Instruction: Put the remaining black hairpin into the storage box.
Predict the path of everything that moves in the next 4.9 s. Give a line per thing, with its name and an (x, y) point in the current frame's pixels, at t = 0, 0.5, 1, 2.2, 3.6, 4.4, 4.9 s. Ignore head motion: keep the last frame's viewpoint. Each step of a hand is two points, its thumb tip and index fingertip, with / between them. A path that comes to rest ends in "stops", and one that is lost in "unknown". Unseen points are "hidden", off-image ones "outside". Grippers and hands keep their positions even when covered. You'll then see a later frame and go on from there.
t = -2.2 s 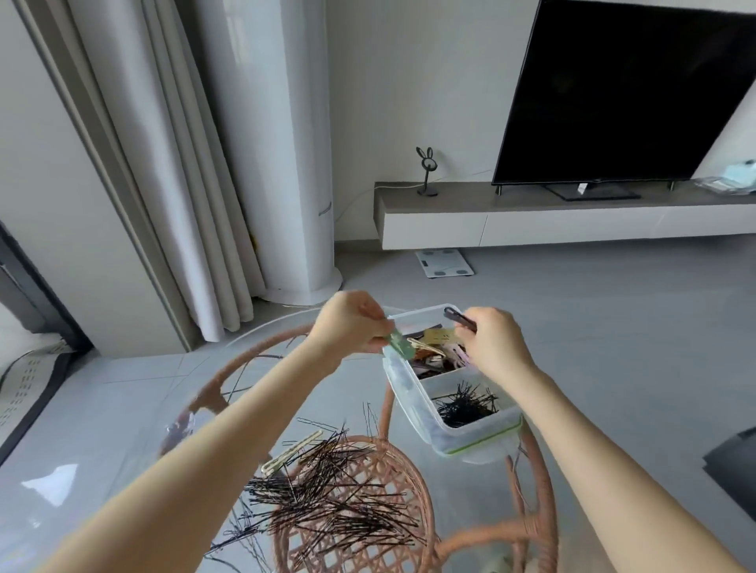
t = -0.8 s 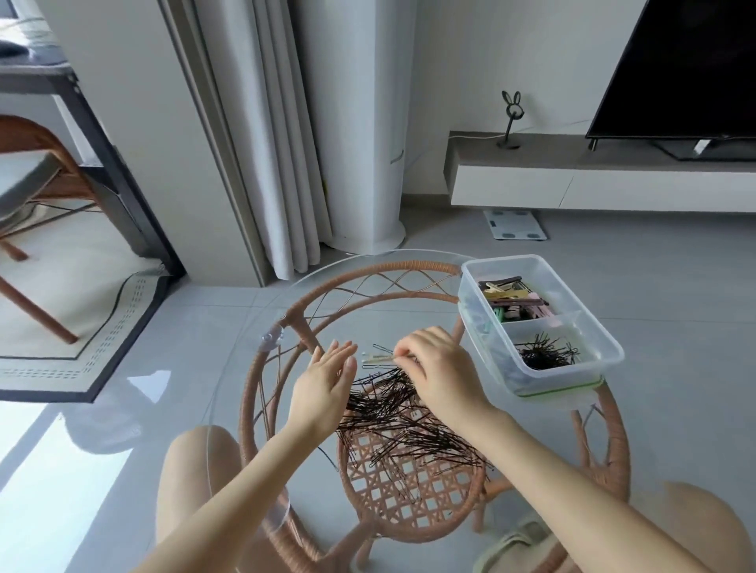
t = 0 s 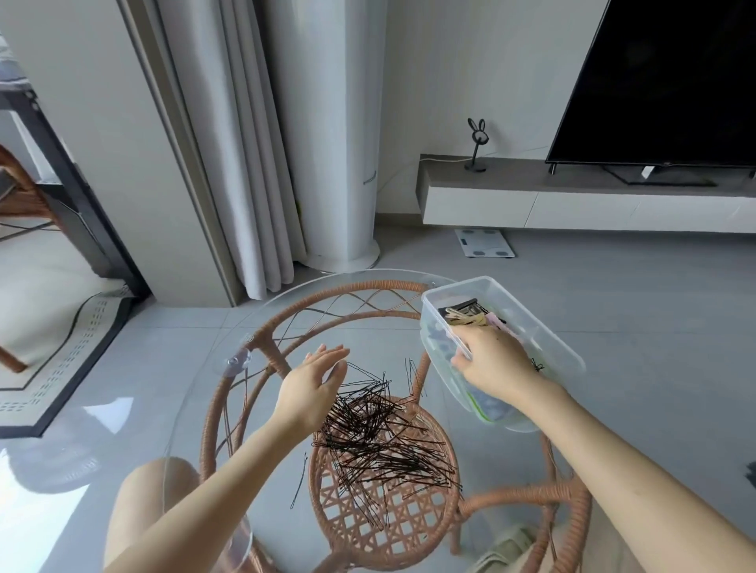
pile of black hairpins: (369, 435) (369, 435) (379, 440) (383, 427) (369, 441) (385, 444) (385, 444)
left hand: (344, 359)/(349, 346) (353, 382)/(349, 361) (356, 351)/(359, 355) (378, 446)/(346, 397) (333, 405)/(344, 389) (389, 376)/(397, 354) (532, 350)/(542, 349)
right hand: (462, 353)/(459, 350) (395, 410)/(404, 369) (397, 396)/(391, 369) (400, 455)/(408, 402) (525, 349)/(521, 348) (537, 349)/(526, 344) (583, 354)/(580, 362)

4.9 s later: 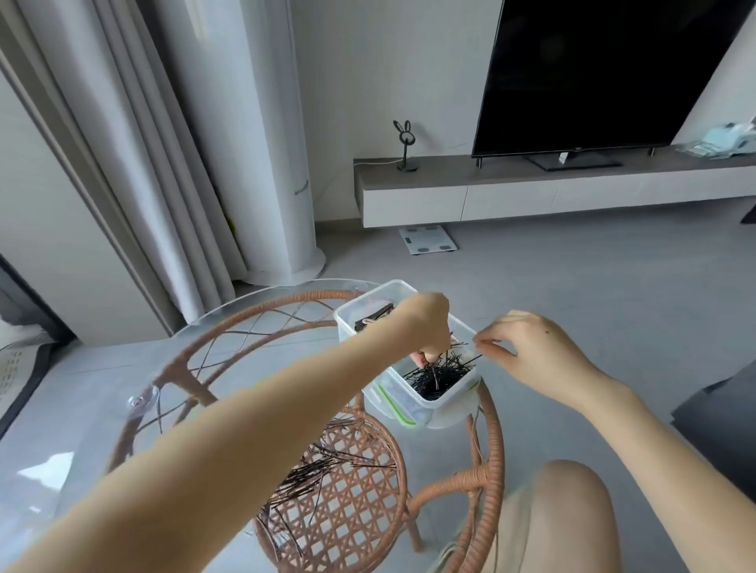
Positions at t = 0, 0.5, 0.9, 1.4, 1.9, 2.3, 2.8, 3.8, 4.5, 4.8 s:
pile of black hairpins: (310, 473) (310, 473) (310, 473) (296, 474) (286, 478) (287, 475) (278, 470) (291, 468) (302, 457) (299, 466)
left hand: (434, 344)/(439, 343) (399, 324)/(404, 324) (242, 418)/(246, 400) (284, 400)/(283, 379) (276, 419)/(298, 421) (282, 528)/(289, 430) (277, 508)/(275, 427) (282, 484)/(280, 429) (286, 451)/(285, 437) (281, 434)/(277, 430)
right hand: (478, 342)/(478, 350) (412, 369)/(398, 367) (336, 419)/(335, 377) (374, 460)/(370, 416) (297, 490)/(299, 430) (289, 528)/(295, 410) (303, 457)/(311, 453) (335, 392)/(339, 393) (439, 364)/(447, 358) (442, 345)/(432, 344)

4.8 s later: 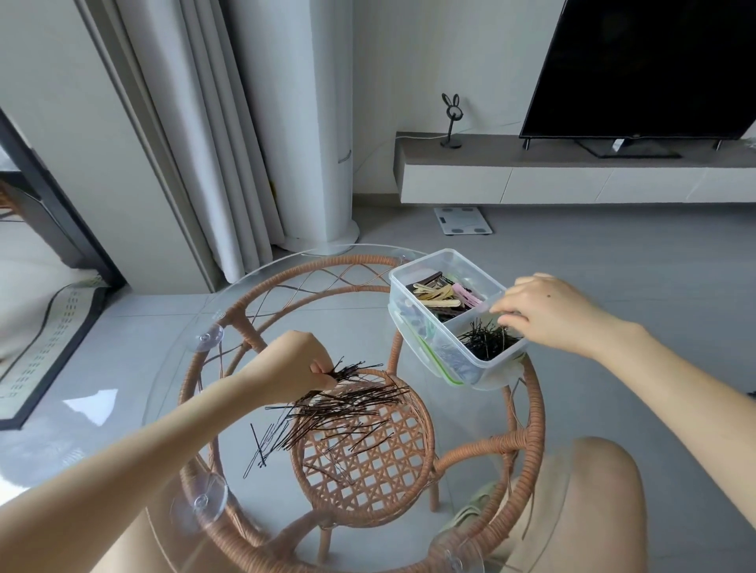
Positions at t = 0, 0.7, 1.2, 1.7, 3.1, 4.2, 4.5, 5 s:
pile of black hairpins: (337, 411) (337, 411) (337, 411) (337, 411) (336, 403) (364, 414) (377, 407) (380, 414)
left hand: (339, 377)/(333, 374) (481, 302)/(462, 310) (513, 326)/(485, 324) (379, 350)/(363, 344) (300, 386)/(336, 362) (351, 412)/(344, 374) (354, 400)/(352, 388) (349, 378)/(342, 373)
right hand: (495, 312)/(484, 311) (530, 318)/(528, 326) (524, 320)/(520, 330) (409, 424)/(400, 371) (333, 422)/(356, 398) (469, 306)/(467, 309) (484, 331)/(488, 336) (467, 318)/(469, 318)

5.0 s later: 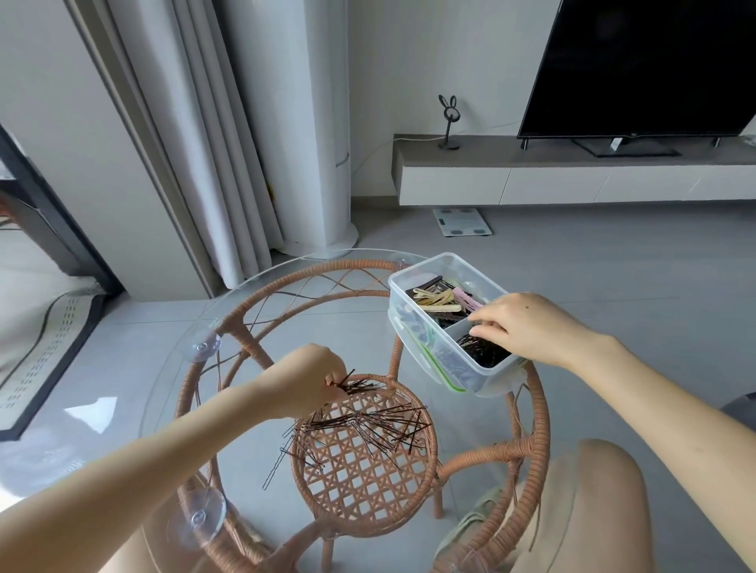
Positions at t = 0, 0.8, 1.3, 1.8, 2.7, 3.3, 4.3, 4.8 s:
pile of black hairpins: (369, 423) (369, 423) (369, 423) (369, 423) (335, 423) (327, 422) (358, 417) (370, 356)
left hand: (349, 388)/(342, 381) (492, 313)/(492, 313) (455, 298)/(449, 308) (301, 463)/(266, 437) (319, 446)/(321, 371) (330, 429)/(333, 394) (322, 414)/(330, 411) (361, 363)/(346, 374)
right hand: (468, 324)/(470, 324) (540, 292)/(539, 299) (499, 313)/(494, 307) (405, 452)/(400, 382) (346, 459)/(357, 368) (356, 417)/(358, 415) (491, 343)/(503, 340) (500, 320)/(497, 322)

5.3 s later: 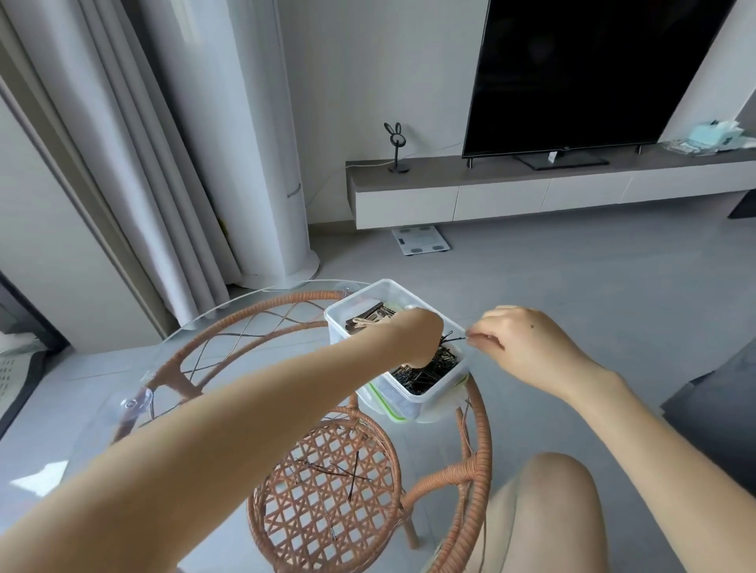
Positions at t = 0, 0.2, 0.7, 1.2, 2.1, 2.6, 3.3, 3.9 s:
pile of black hairpins: (439, 346) (422, 369) stops
left hand: (430, 339)/(425, 350) (433, 343)/(430, 328) (287, 475)/(283, 430) (254, 464)/(266, 472) (284, 474)/(286, 466) (216, 431)/(222, 440) (369, 339)/(366, 358) (391, 310)/(389, 325)
right hand: (470, 333)/(468, 339) (468, 334)/(471, 347) (349, 498)/(340, 438) (343, 462)/(349, 470) (332, 476)/(334, 474) (293, 469)/(298, 451) (430, 363)/(426, 369) (444, 338)/(447, 347)

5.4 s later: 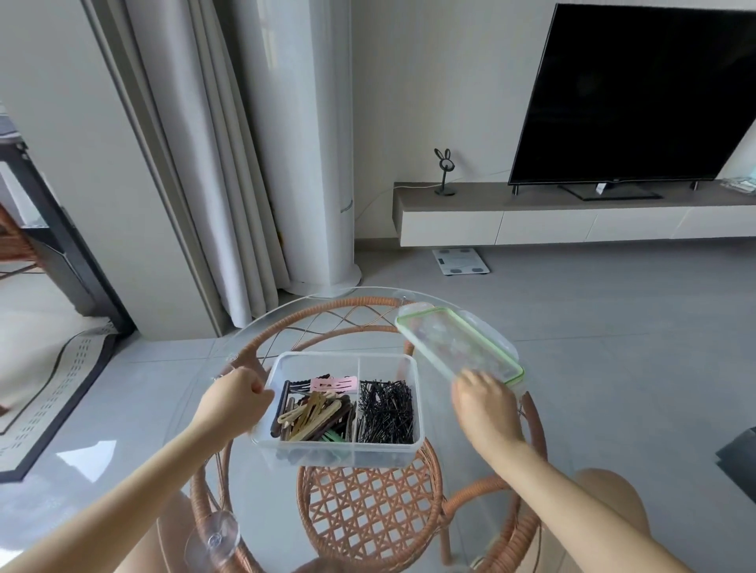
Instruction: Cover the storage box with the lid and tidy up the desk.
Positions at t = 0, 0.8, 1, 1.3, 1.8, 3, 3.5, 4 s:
clear plastic storage box: (344, 410) (356, 403) (356, 403) (356, 403) (356, 403) (353, 401) (354, 402) (332, 388)
green-rimmed lid with flower print: (459, 345) (361, 383) (356, 384) (353, 388) (355, 388) (353, 386) (353, 387) (333, 375)
pile of black hairpins: (385, 411) (396, 404) (396, 404) (396, 404) (396, 404) (396, 400) (396, 404) (355, 411)
left hand: (264, 390)/(257, 404) (288, 374)/(277, 381) (282, 380)/(273, 385) (278, 382)/(268, 383) (281, 382)/(274, 378) (280, 370)/(260, 380) (282, 372)/(271, 412) (305, 309)/(282, 321)
right hand: (463, 398)/(464, 404) (421, 318)/(430, 343) (410, 319)/(416, 347) (410, 322)/(417, 346) (409, 322)/(416, 343) (405, 364)/(445, 404) (405, 368)/(440, 397) (362, 385)/(380, 452)

